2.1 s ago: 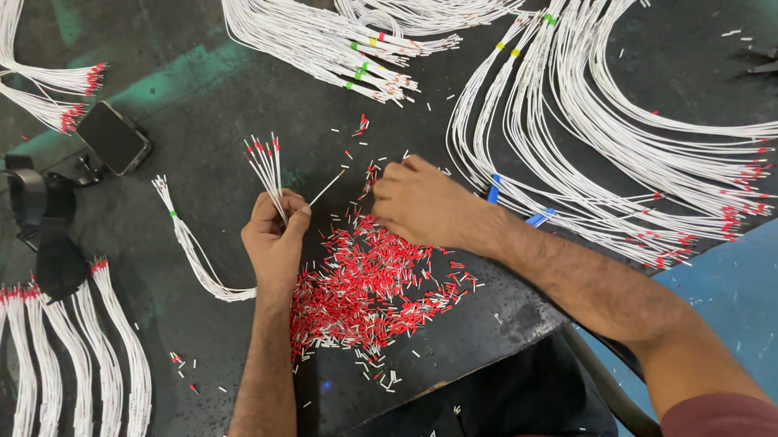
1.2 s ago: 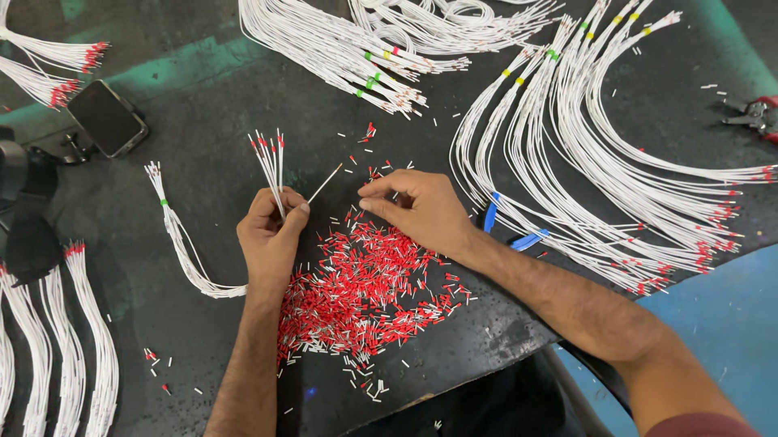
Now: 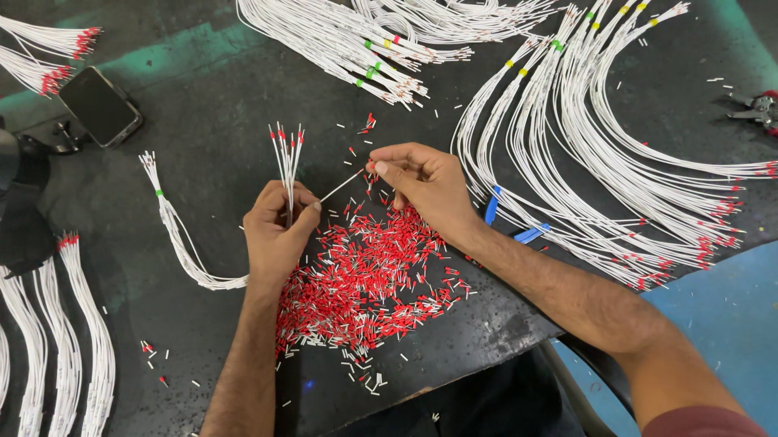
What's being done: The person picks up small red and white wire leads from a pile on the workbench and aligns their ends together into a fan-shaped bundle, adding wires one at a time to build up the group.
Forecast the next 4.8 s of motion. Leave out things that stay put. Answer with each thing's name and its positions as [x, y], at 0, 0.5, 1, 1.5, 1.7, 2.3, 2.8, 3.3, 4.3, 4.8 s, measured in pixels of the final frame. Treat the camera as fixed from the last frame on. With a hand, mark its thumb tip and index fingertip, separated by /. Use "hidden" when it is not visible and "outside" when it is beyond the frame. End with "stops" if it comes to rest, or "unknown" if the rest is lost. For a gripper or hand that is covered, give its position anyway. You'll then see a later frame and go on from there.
small red wire ferrule: [370, 166] [368, 170] [368, 174] [368, 183] [367, 187] [345, 153] [326, 148] [330, 146] [341, 151] [339, 150]
left hand: [315, 205]/[313, 205] [319, 206]/[316, 204] [319, 205]/[318, 204] [319, 209]/[318, 206] [322, 209]/[320, 207] [298, 201]/[318, 207] [305, 202]/[310, 180] [314, 202]/[321, 199] [323, 209]/[326, 195] [320, 207]/[324, 197]
right hand: [381, 169]/[373, 158] [381, 172]/[373, 160] [380, 174]/[371, 163] [368, 191]/[367, 186] [358, 208]/[372, 205] [372, 250]/[363, 243] [365, 217]/[356, 206] [364, 213]/[354, 200] [382, 172]/[371, 162] [375, 191]/[367, 162]

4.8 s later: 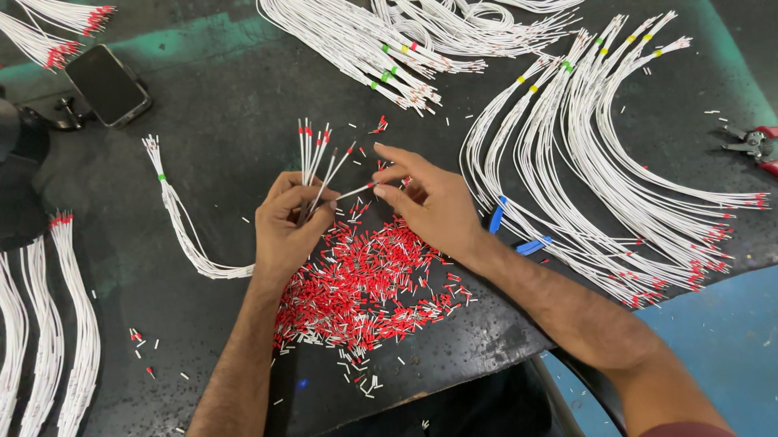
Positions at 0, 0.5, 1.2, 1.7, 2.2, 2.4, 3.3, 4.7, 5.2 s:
white wire bundle with green tape and red tips: [311, 166] [307, 165] [322, 172] [324, 175] [327, 176] [328, 176] [307, 164] hidden hidden
small red wire ferrule: [371, 185] [345, 156] hidden hidden hidden hidden hidden hidden hidden
small red wire ferrule: hidden hidden hidden [382, 173] [383, 175] [384, 176] [339, 151] hidden hidden
left hand: [327, 205]/[332, 195] [319, 205]/[325, 200] [333, 206]/[339, 191] [339, 209]/[344, 195] [343, 209]/[347, 196] [344, 209]/[347, 197] [323, 197]/[312, 183] unknown
right hand: [383, 193]/[378, 164] [403, 217]/[384, 204] [385, 188]/[378, 175] [395, 174]/[388, 168] [395, 176]/[389, 170] [395, 178]/[388, 171] [377, 264]/[377, 254] [313, 283]/[315, 268] unknown

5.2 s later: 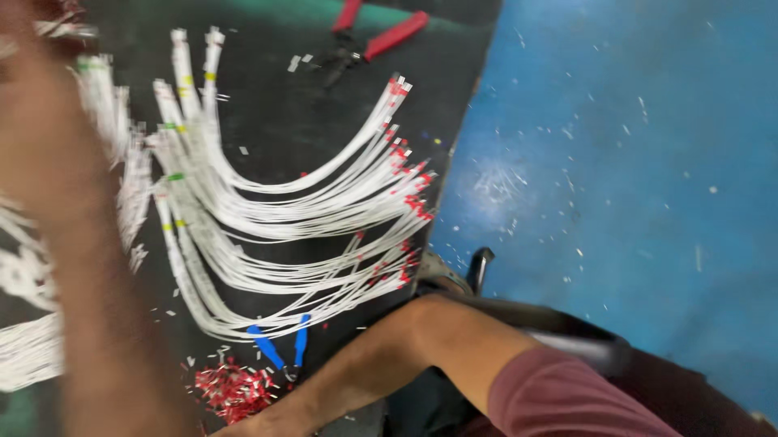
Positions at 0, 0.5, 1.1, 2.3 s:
left hand: [127, 21]/[133, 10] [343, 96]/[340, 86] [294, 420]/[275, 412] outside

